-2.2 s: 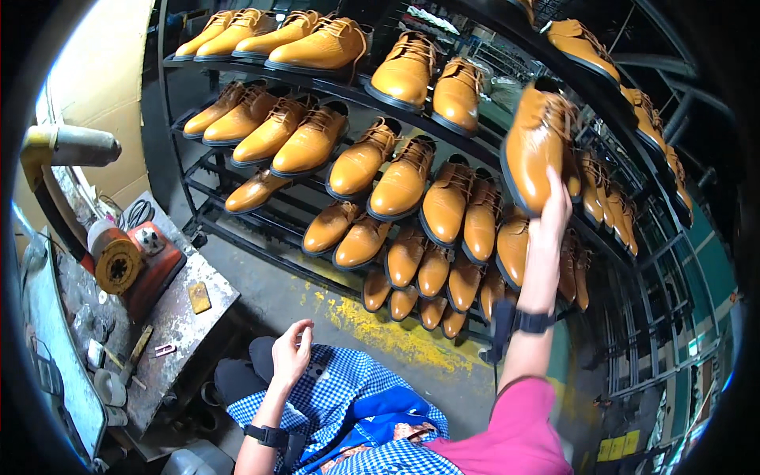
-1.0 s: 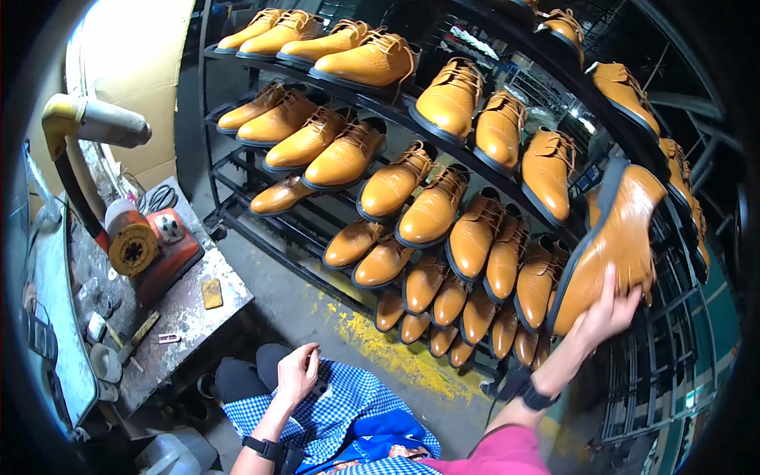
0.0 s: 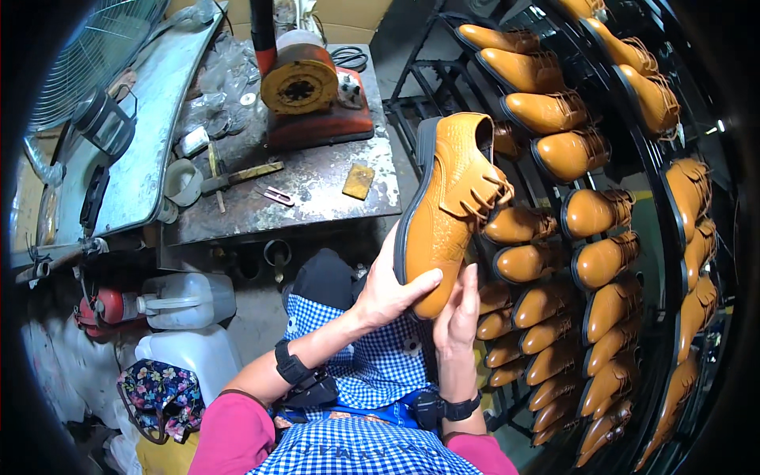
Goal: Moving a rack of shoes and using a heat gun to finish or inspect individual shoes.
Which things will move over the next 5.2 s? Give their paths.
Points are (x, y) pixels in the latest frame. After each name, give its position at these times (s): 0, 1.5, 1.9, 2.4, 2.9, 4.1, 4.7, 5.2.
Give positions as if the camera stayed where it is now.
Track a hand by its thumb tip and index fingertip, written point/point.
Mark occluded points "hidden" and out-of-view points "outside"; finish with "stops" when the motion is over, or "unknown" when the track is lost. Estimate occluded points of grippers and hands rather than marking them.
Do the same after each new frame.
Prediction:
tan leather lace-up shoe: (449, 208) (680, 329) (688, 405) (690, 369) stops
tan leather lace-up shoe: (673, 404) (673, 404) (673, 404) (673, 404) (671, 421) (458, 127) (405, 36) (417, 30)
left hand: (440, 280)/(413, 218) (405, 280)/(408, 274) (408, 276)/(411, 271) (407, 273)/(409, 270) (408, 278)/(411, 272) (413, 287)/(416, 280) (407, 288)/(408, 279) (408, 287)/(408, 280)
right hand: (474, 268)/(454, 250) (600, 400)/(624, 404) (655, 425)/(655, 429) (662, 427)/(651, 423) (628, 455)/(629, 438) (488, 182)/(462, 173) (436, 55)/(413, 56) (445, 56)/(418, 55)

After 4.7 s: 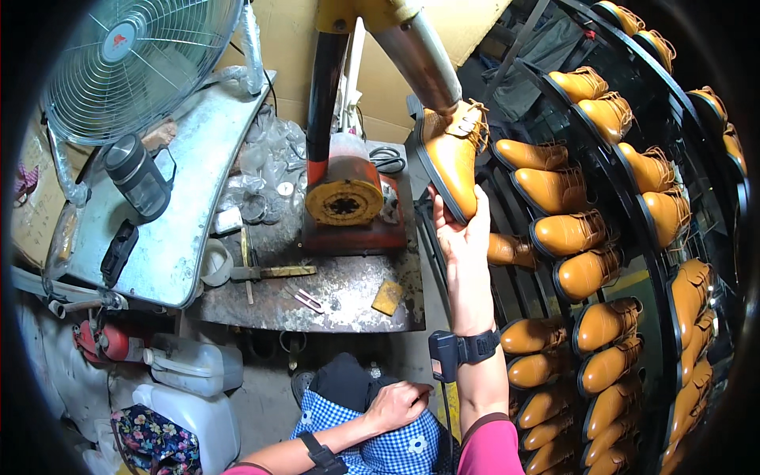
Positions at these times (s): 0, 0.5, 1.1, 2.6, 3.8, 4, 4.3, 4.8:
tan leather lace-up shoe: (451, 157) (463, 151) (452, 339) (473, 141) (486, 203) (504, 258) (565, 324) hidden
left hand: (425, 400)/(426, 392) (426, 400)/(427, 393) (361, 323)/(380, 317) (369, 385)/(374, 385) (372, 384)/(375, 383) (370, 385)/(374, 384) (355, 377)/(363, 379) (357, 367)/(362, 369)
right hand: (480, 187)/(457, 182) (488, 187)/(463, 181) (485, 401)/(513, 363) (490, 162)/(518, 148) (517, 239)/(533, 231) (536, 308)/(538, 297) (583, 403)/(586, 386) unknown

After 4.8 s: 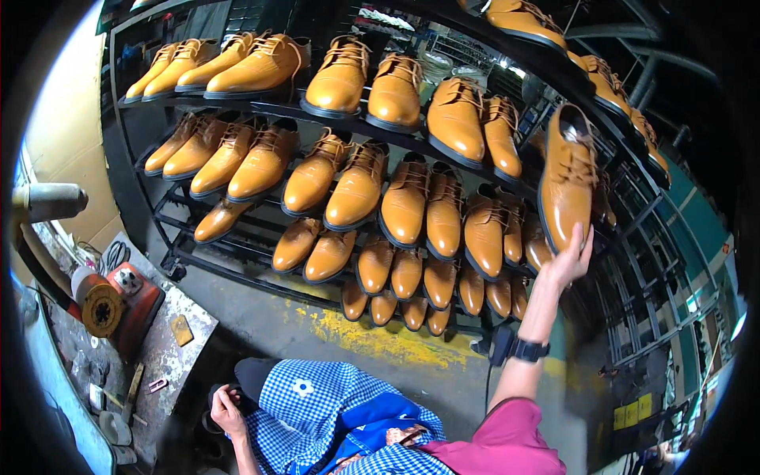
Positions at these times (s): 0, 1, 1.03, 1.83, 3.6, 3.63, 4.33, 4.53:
tan leather lace-up shoe: (568, 178) (542, 163) stops
tan leather lace-up shoe: (561, 175) (580, 178) (582, 182) (252, 278) (118, 208) stops
left hand: (219, 390)/(228, 387) (217, 388)/(225, 387) (217, 388)/(225, 388) (281, 344)/(241, 320) (266, 372)/(263, 369) stops
right hand: (581, 224)/(590, 223) (576, 197)/(594, 201) (585, 207)/(599, 210) (320, 323)/(323, 298) (118, 237)/(114, 220) (117, 238)/(112, 221) (130, 207)/(122, 220) (124, 207)/(116, 219)

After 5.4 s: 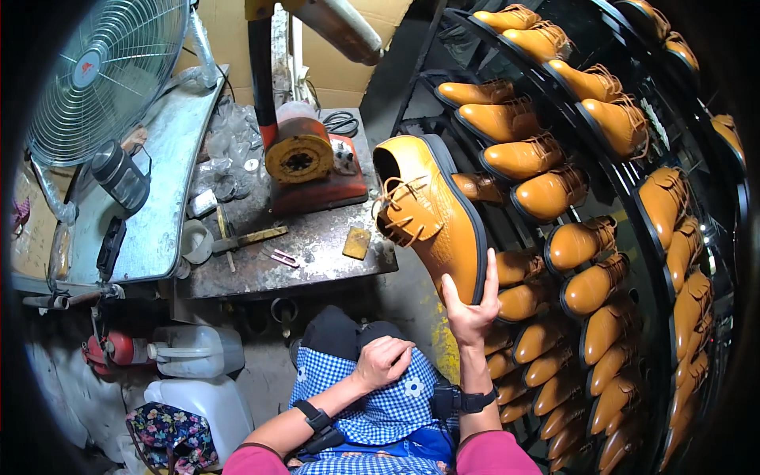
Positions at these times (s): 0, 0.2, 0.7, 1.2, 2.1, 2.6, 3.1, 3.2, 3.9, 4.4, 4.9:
tan leather lace-up shoe: (435, 216) (488, 238) hidden (681, 423) stops
tan leather lace-up shoe: hidden hidden (685, 428) (685, 428) (675, 448) (632, 403) (443, 308) (434, 296) (420, 186) (428, 140) (409, 88)
left hand: (408, 351)/(410, 347) (412, 351)/(414, 348) (425, 328)/(417, 326) (416, 319)/(408, 317) (419, 325)/(411, 324) (428, 329)/(425, 329) (392, 291)/(403, 281) (388, 289)/(390, 270) (418, 344)/(420, 337) stops
right hand: (448, 279)/(490, 251) (496, 313)/(542, 289) outside (669, 447)/(658, 445) outside (601, 469)/(610, 449) (483, 369)/(514, 334) (472, 360)/(504, 323) (450, 234)/(481, 204) (451, 167)/(482, 148) (424, 102)/(449, 76)

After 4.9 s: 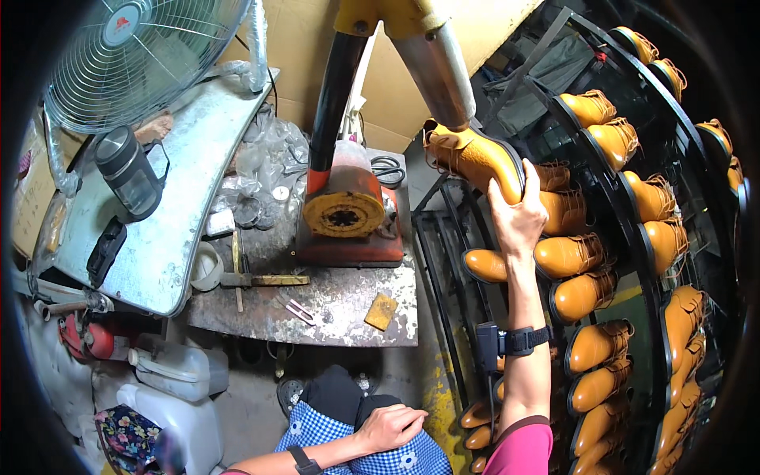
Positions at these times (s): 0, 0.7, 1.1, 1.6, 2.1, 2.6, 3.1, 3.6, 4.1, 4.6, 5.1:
tan leather lace-up shoe: (477, 160) (462, 170) (465, 156) (476, 223) (476, 382) (535, 440) hidden hidden hidden hidden hidden
left hand: (421, 421)/(425, 415) (420, 419)/(424, 413) (420, 418)/(423, 412) (418, 417)/(421, 411) (396, 361)/(417, 350) (456, 401)/(461, 384) (439, 423)/(437, 414) (425, 415)/(425, 407) (428, 422)/(429, 415) (431, 433)/(435, 424) (446, 438)/(450, 431)
right hand: (494, 184)/(526, 161) (500, 196)/(489, 200) (503, 184)/(486, 187) (516, 271)/(497, 270) (517, 430)/(515, 399) outside/(558, 472) unknown

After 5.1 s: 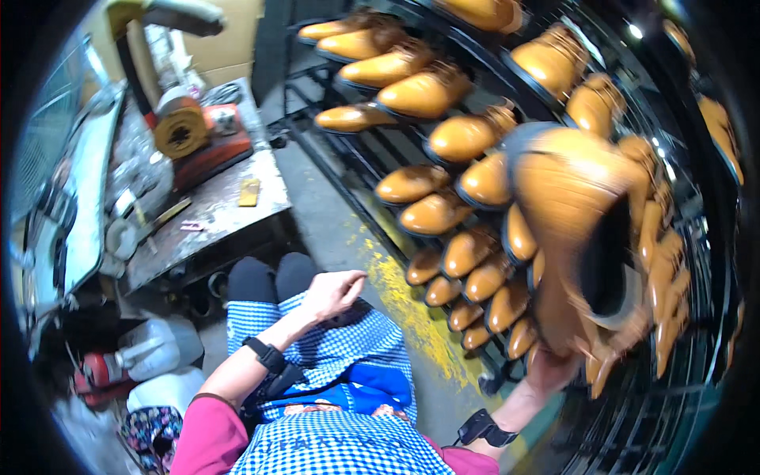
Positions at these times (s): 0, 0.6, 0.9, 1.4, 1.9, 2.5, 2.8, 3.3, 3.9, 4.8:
tan leather lace-up shoe: (582, 243) (301, 128) (292, 104) (274, 83) (257, 65) (238, 67) (283, 110) (288, 237) (687, 316) (668, 346)
left hand: (355, 283)/(359, 276) (329, 284)/(331, 275) (325, 285)/(325, 275) (322, 285)/(322, 275) (320, 285)/(322, 276) (317, 283)/(318, 274) (316, 285)/(318, 276) (206, 221)/(238, 209) (332, 254)/(338, 243) (343, 283)/(343, 276)
right hand: (564, 334)/(573, 319) (333, 150)/(359, 126) (329, 121)/(346, 110) (311, 96)/(310, 104) (276, 111)/(290, 80) (261, 86)/(272, 72) (306, 124)/(331, 111) (371, 257)/(376, 218) (605, 388)/(618, 360) (619, 398)/(605, 400)

